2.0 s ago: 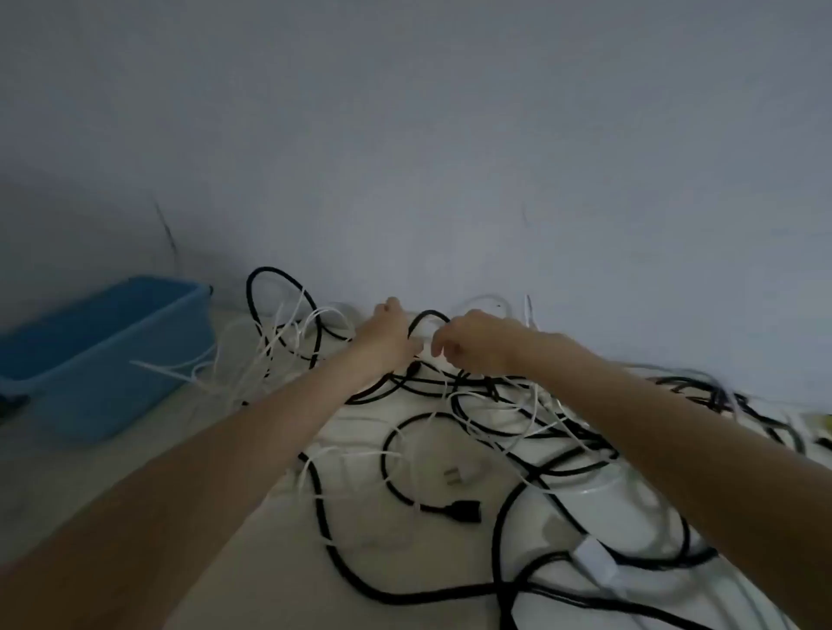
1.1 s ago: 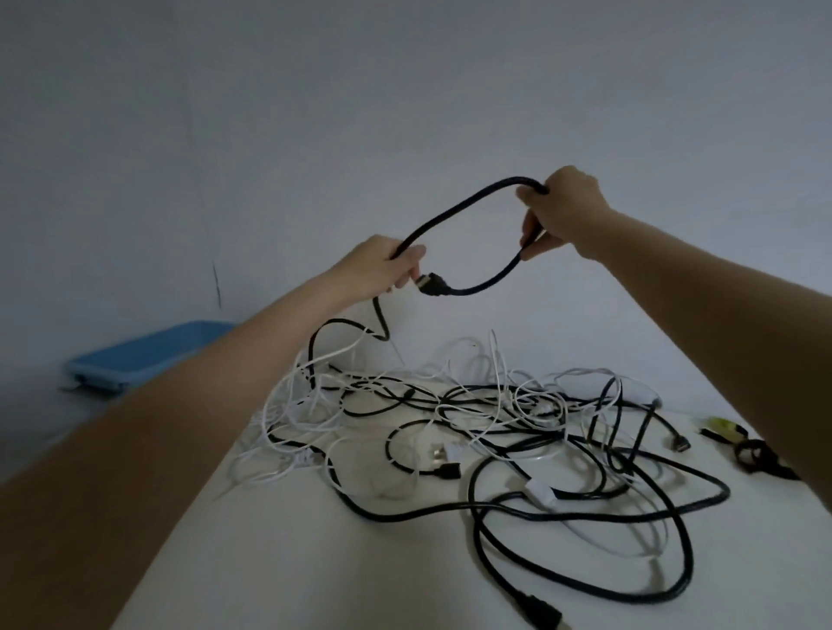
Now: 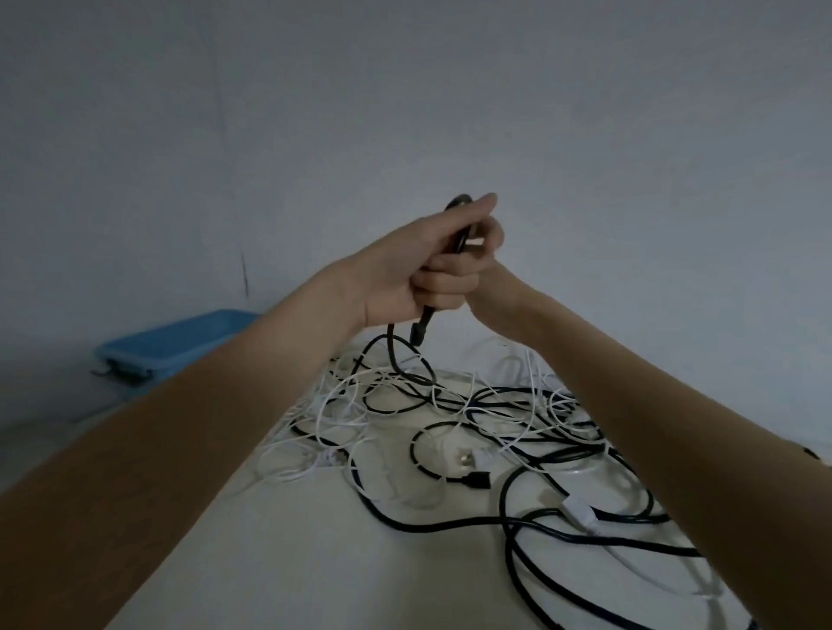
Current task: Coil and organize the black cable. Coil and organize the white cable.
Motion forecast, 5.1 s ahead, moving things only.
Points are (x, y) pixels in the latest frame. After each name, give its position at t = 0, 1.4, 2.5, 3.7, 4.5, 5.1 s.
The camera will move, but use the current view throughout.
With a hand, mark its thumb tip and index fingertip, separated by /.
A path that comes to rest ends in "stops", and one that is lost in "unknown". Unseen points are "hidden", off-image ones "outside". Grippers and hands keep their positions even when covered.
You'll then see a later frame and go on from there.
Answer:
thick black cable: (442, 266) (442, 308) (523, 309) (561, 414) stops
white cable with two-pin plug: (325, 416) (325, 416) (325, 416) (383, 422) (340, 358) (425, 305)
left hand: (496, 199)/(487, 246) (454, 286)/(473, 339) (564, 277)/(572, 309) (390, 375)/(387, 384) (295, 326)/(295, 328) (428, 299)/(431, 329)
right hand: (425, 261)/(417, 267) (494, 309)/(501, 350) (538, 261)/(541, 276) (443, 379)/(426, 360) (421, 218)/(438, 204) (633, 166)/(641, 168)

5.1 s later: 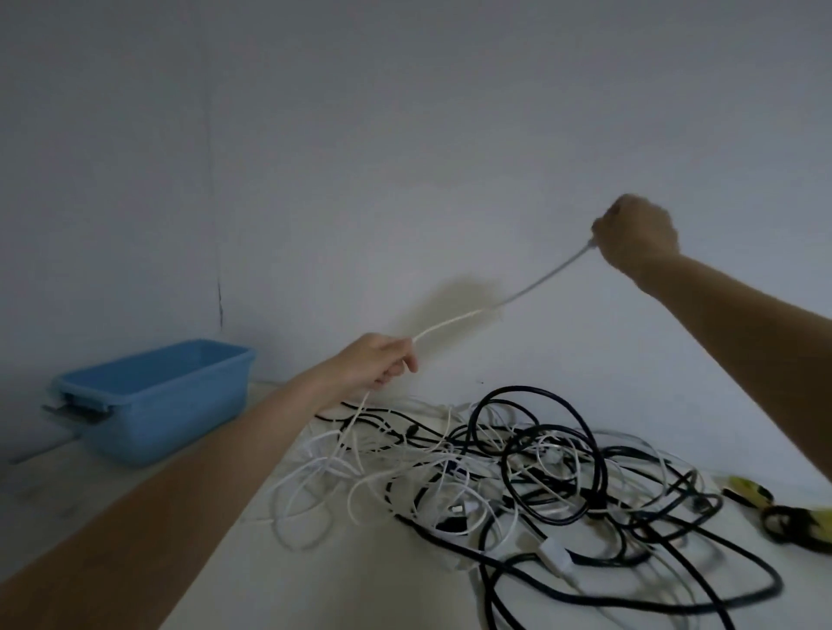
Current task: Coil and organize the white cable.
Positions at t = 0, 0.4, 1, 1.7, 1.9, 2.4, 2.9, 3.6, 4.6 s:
white cable with two-pin plug: (410, 344) (427, 313) (463, 339) (413, 398) (399, 393) (395, 396) (326, 342) (395, 243) (403, 300)
left hand: (414, 339)/(416, 370) (479, 248)/(463, 283) (475, 254)/(472, 268) (446, 330)/(466, 362) (431, 305)/(461, 353) (439, 300)/(441, 337) (315, 173)/(337, 199) (339, 138)/(347, 172) (365, 309)/(372, 331)
right hand: (604, 223)/(611, 225) (472, 284)/(474, 286) (504, 298)/(499, 319) (424, 348)/(421, 352) (431, 316)/(436, 327) (423, 284)/(426, 316) (335, 377)/(315, 405) (404, 218)/(389, 217) (452, 271)/(469, 281)

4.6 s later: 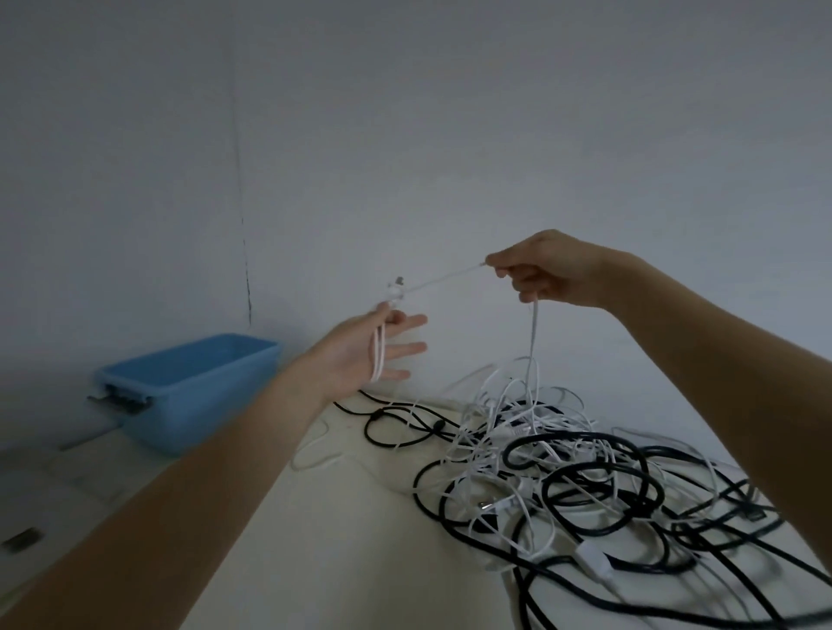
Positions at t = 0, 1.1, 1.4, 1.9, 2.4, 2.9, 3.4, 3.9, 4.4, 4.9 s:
white cable with two-pin plug: (442, 292) (427, 336) (431, 334) (424, 323) (511, 375) (443, 315) (429, 229) (430, 314) (396, 219) (409, 244)
left hand: (393, 303)/(401, 326) (425, 297)/(437, 314) (413, 303)/(421, 308) (414, 279)/(416, 295) (538, 380)/(510, 406) (428, 355)/(436, 372) (354, 339)/(346, 346) (418, 289)/(419, 292) (337, 95)/(348, 109) (420, 140)/(428, 147)
right hand: (483, 263)/(501, 273) (434, 348)/(425, 352) (428, 351)/(434, 378) (412, 342)/(411, 369) (434, 386)/(428, 368) (496, 249)/(509, 249) (501, 130)/(530, 154) (452, 267)/(459, 278) (489, 305)/(484, 258) (409, 276)/(407, 273)

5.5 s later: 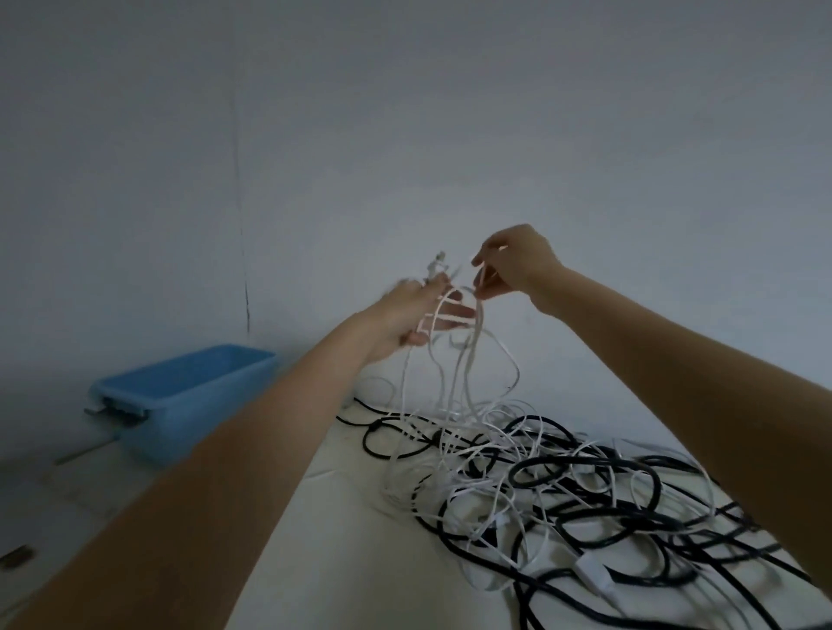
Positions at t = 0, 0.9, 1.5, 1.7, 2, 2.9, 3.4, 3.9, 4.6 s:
white cable with two-pin plug: (449, 325) (443, 286) (468, 308) (468, 294) (482, 305) (433, 321) (457, 333) (463, 351) (485, 320)
left hand: (445, 272)/(456, 298) (441, 241)/(437, 253) (427, 299)/(439, 289) (477, 264)/(482, 256) (496, 300)/(493, 315) (458, 272)/(482, 312) (493, 270)/(526, 340) (501, 288)/(523, 323) (503, 281)/(499, 304)
right hand: (486, 258)/(477, 269) (503, 191)/(494, 210) (539, 234)/(534, 239) (516, 218)/(502, 228) (542, 215)/(530, 218) (541, 305)/(560, 299) (468, 313)/(447, 320) (485, 323)/(465, 324) (499, 278)/(504, 309)

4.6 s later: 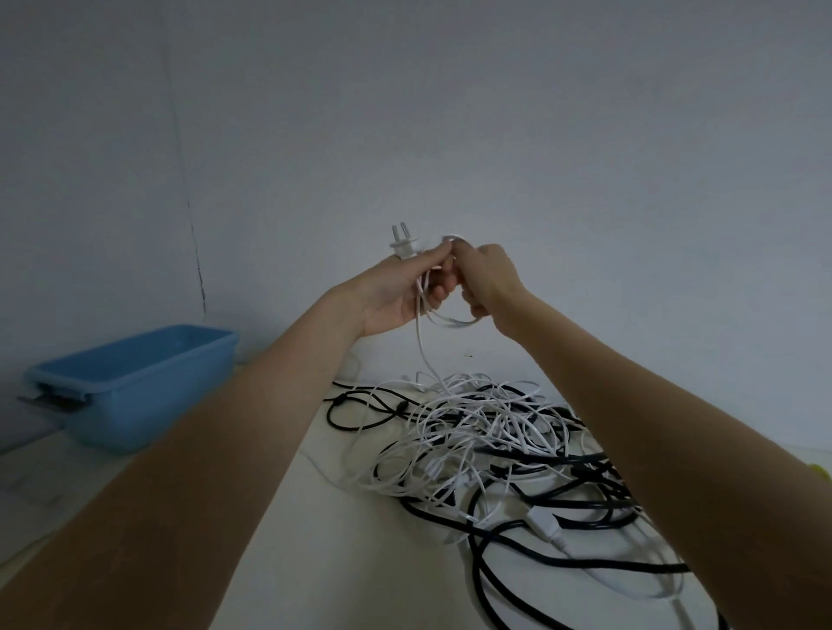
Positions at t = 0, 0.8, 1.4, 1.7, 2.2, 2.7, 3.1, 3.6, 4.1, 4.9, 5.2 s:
white cable with two-pin plug: (435, 286) (418, 295) (420, 293) (409, 298) (453, 268) (371, 240) (407, 299) (411, 294) (409, 310) (365, 289) (378, 306)
left hand: (452, 245)/(447, 268) (427, 236)/(434, 267) (425, 208)/(423, 242) (434, 209)/(429, 242) (434, 210)/(447, 230) (355, 181)/(362, 201) (409, 247)/(413, 266) (420, 244)/(442, 264) (418, 269)/(431, 288) (351, 258)/(369, 256) (365, 272)/(377, 271)
right hand: (449, 244)/(455, 274) (440, 262)/(453, 273) (419, 262)/(412, 308) (408, 285)/(397, 321) (426, 282)/(427, 287) (445, 324)/(477, 353) (452, 268)/(462, 280) (441, 269)/(437, 279) (447, 269)/(429, 264) (437, 268)/(436, 292) (373, 276)/(380, 305)

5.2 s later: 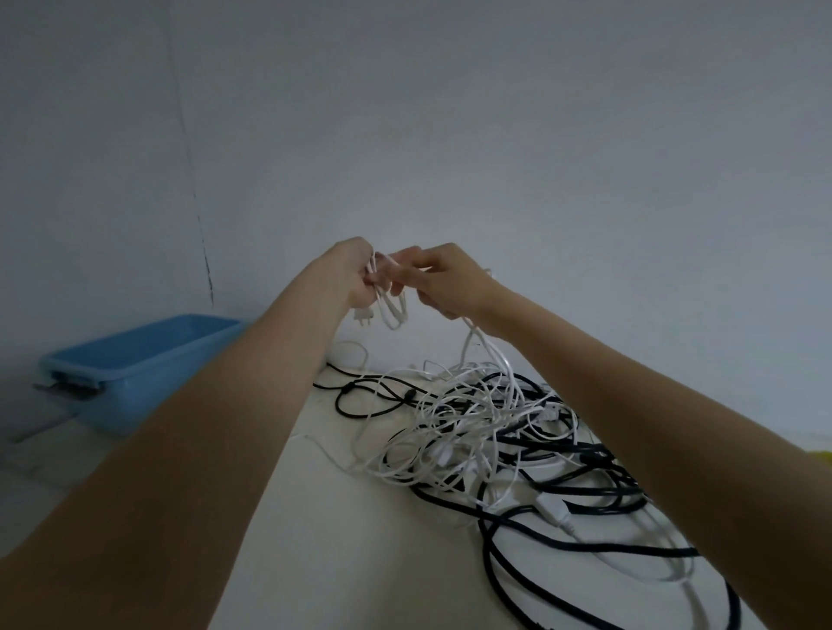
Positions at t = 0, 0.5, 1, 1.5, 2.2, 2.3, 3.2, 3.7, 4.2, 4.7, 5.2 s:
white cable with two-pin plug: (387, 292) (396, 247) (435, 342) (336, 305) (356, 246) (333, 241) (379, 351) (345, 320) (426, 325) (380, 320) (354, 250)
left hand: (374, 258)/(386, 258) (385, 208)/(394, 208) (464, 300)/(470, 321) (357, 278)/(359, 305) (335, 184)/(352, 185) (316, 183)/(327, 184) (438, 311)/(431, 323) (358, 313)/(361, 325) (446, 303)/(442, 324) (372, 327)/(368, 330) (339, 268)/(339, 288)
right hand: (383, 261)/(390, 291) (403, 348)/(431, 378) (484, 246)/(514, 246) (516, 191)/(536, 176) (409, 330)/(419, 360) (427, 343)/(438, 369) (481, 298)/(506, 293) (478, 227)/(494, 225) (433, 286)/(438, 306) (539, 183)/(533, 204) (483, 83)/(504, 91)

